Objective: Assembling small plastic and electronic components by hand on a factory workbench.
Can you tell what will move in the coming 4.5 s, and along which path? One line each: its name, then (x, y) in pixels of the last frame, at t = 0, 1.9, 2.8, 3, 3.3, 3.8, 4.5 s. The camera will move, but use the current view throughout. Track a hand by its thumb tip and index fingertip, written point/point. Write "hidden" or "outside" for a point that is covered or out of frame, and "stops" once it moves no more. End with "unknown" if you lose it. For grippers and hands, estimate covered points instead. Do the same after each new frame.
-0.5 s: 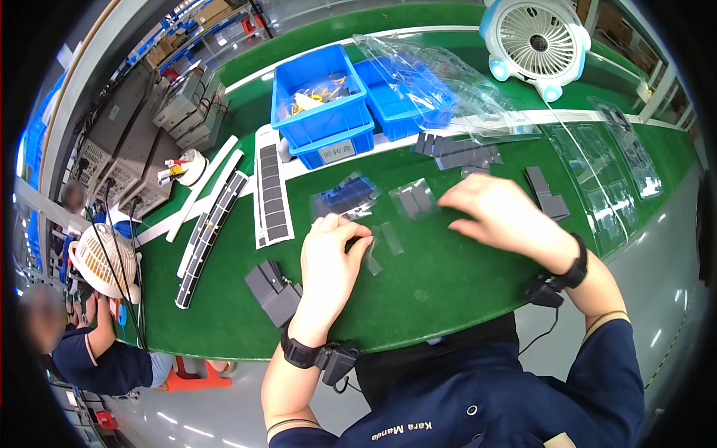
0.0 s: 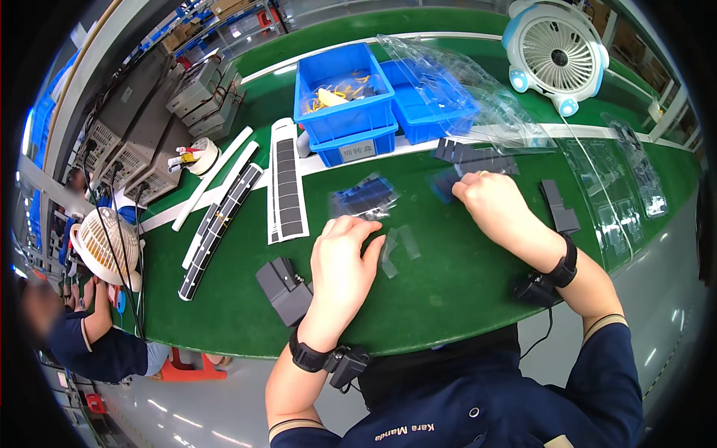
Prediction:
small sheet of dark adhesive pads: (447, 186) (405, 263) (398, 243) (359, 235) (362, 213) (244, 296) (257, 364)
left hand: (379, 240)/(375, 227) (398, 262)/(406, 256) (400, 250)/(400, 239) (379, 232)/(378, 226) (371, 220)/(364, 195) (250, 298)/(242, 280) (268, 361)/(256, 345)
right hand: (468, 199)/(465, 194) (430, 230)/(418, 220) (424, 236)/(420, 224) (423, 222)/(425, 215) (422, 224)/(420, 212) (307, 318)/(273, 259) (295, 303)/(256, 257)

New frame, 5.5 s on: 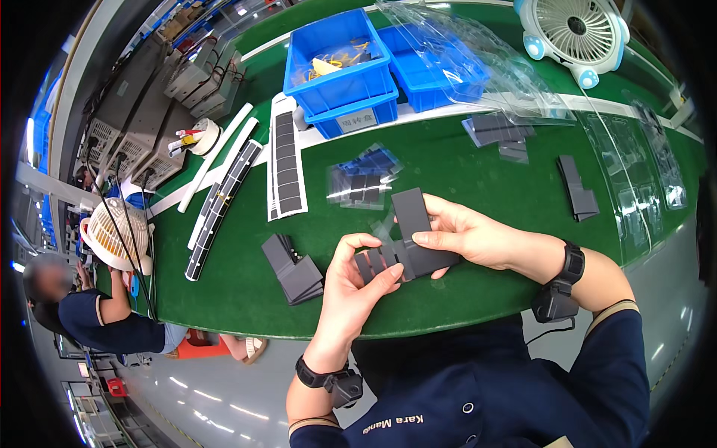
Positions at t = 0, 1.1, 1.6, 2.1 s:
right hand: (414, 236)/(393, 207) (414, 240)/(393, 210) (414, 241)/(393, 211) (413, 276)/(395, 216)

